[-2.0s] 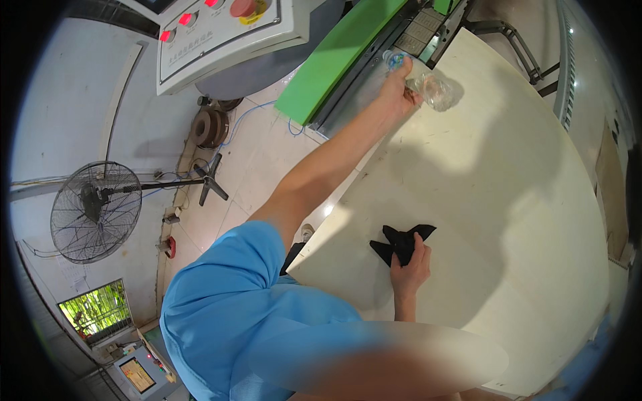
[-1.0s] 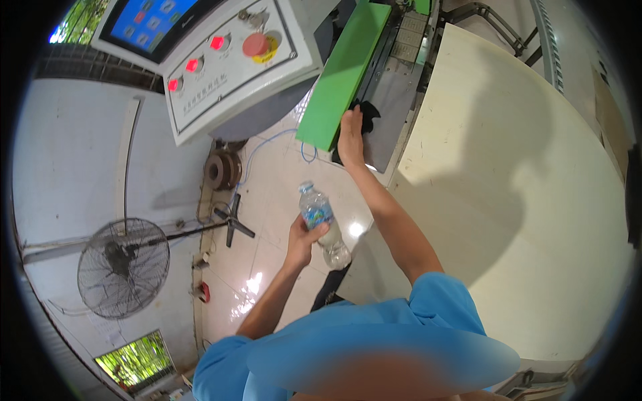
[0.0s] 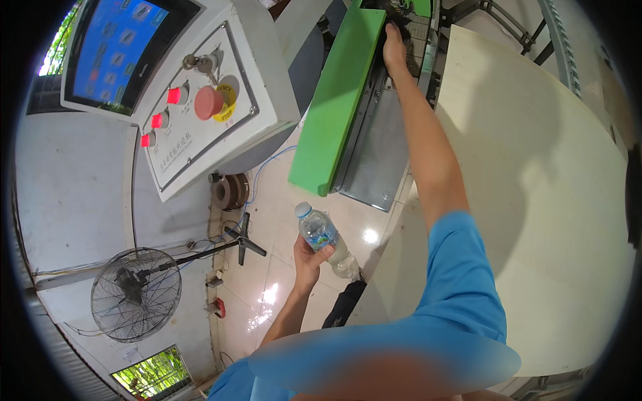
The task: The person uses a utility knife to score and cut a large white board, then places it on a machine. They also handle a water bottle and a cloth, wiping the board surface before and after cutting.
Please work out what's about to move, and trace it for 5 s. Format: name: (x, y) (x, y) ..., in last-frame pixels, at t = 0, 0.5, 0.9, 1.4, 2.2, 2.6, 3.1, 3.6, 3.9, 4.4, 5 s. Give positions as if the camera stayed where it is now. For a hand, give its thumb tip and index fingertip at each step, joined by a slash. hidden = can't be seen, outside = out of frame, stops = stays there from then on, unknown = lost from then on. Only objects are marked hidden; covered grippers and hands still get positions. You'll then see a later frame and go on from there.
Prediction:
clear plastic water bottle: (327, 241) (319, 198) (323, 172) (322, 170) (250, 286) (219, 286) (189, 224) (158, 163) (150, 114) (157, 87) (160, 86)
black wiping cloth: (397, 27) (383, 70) (392, 32) (381, 85) (356, 186) (277, 245) (249, 214) (186, 148) (184, 131) (188, 92) (173, 76)
left hand: (333, 246)/(322, 224) (330, 198)/(313, 167) (328, 177)/(315, 151) (329, 178)/(316, 150) (286, 273)/(284, 240) (248, 279)/(241, 263) (213, 220)/(208, 212) (178, 159)/(174, 156) (164, 108)/(159, 108) (170, 84)/(164, 88) (175, 83)/(169, 92)
right hand: (390, 26)/(393, 22) (386, 62)/(405, 50) (391, 21)/(394, 20) (390, 12)/(397, 16) (354, 174)/(361, 166) (281, 232)/(281, 216) (248, 205)/(251, 199) (186, 144)/(190, 139) (185, 126)/(189, 120) (189, 88)/(193, 84) (176, 73)/(176, 70)

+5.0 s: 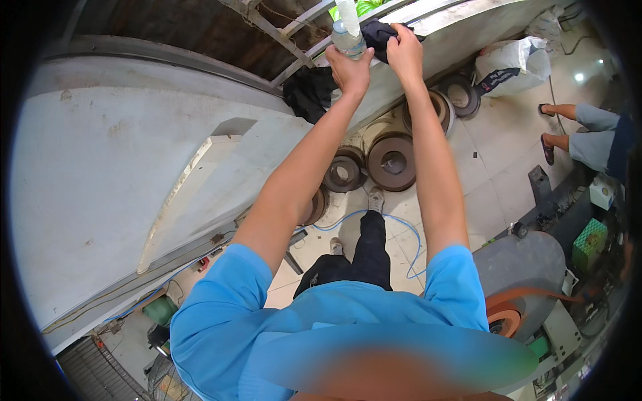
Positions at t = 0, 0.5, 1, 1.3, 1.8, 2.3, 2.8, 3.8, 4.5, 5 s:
clear plastic water bottle: (348, 39) (352, 60) (352, 60) (352, 60) (352, 60) (352, 60) hidden hidden hidden hidden
black wiping cloth: (381, 37) (395, 48) (395, 48) (395, 48) (395, 48) (395, 48) (395, 48) (395, 48) hidden hidden
large cream-white board: outside outside outside outside outside outside outside outside (453, 400) (454, 394)
left hand: (372, 53)/(336, 47) (372, 166)/(357, 146) outside outside outside outside outside (398, 399)/(398, 389) (394, 400)/(391, 389) outside
right hand: (393, 38)/(394, 27) (368, 189)/(372, 183) (334, 316)/(336, 307) (381, 396)/(385, 391) outside outside (479, 396)/(487, 395) (470, 387)/(478, 386) (507, 369)/(517, 367) (534, 350)/(543, 348)

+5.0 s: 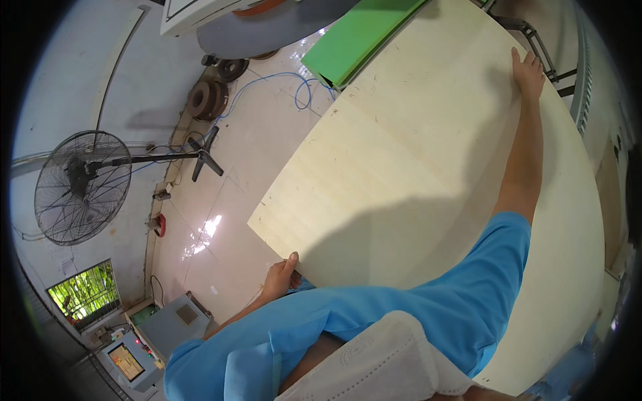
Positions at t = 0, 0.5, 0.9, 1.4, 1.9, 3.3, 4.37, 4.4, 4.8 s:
large cream-white board: (431, 180) (442, 177) (438, 174) (439, 170) (442, 167) (444, 150) (470, 142) (472, 142) (496, 144)
left hand: (293, 254)/(299, 277) (291, 254)/(298, 277) (294, 252)/(301, 275) (297, 249)/(304, 273) (301, 245)/(307, 268) (313, 235)/(320, 259) (346, 200)/(352, 231) (347, 198)/(352, 229) (348, 182)/(352, 215)
right hand: (512, 51)/(532, 52) (514, 52)/(532, 55) (515, 51)/(532, 53) (516, 49)/(533, 52) (517, 47)/(535, 49) (523, 45)/(536, 46) (528, 78)/(531, 70) (527, 89)/(529, 82) (468, 185)/(486, 166)

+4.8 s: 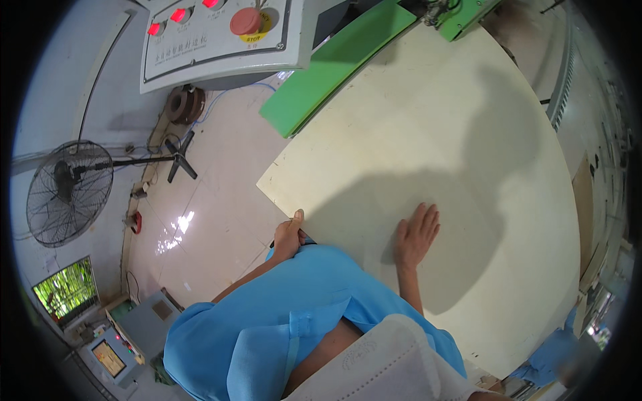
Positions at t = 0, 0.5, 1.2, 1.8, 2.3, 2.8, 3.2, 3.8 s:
large cream-white board: (441, 180) (453, 183) (463, 190) (464, 175) (467, 177) (473, 212) (479, 219) (470, 220)
left hand: (299, 210)/(303, 235) (304, 210)/(306, 234) (325, 176)/(328, 204) (333, 170)/(332, 200) (344, 159)/(343, 188) (351, 159)/(348, 181) (400, 171)/(389, 161) (406, 175)/(397, 171)
right hand: (407, 217)/(426, 202) (422, 165)/(446, 155) (349, 225)/(374, 207) (360, 215)/(382, 199) (368, 206)/(390, 193) (371, 201)/(393, 189) (411, 179)/(422, 180) (413, 180)/(417, 179)

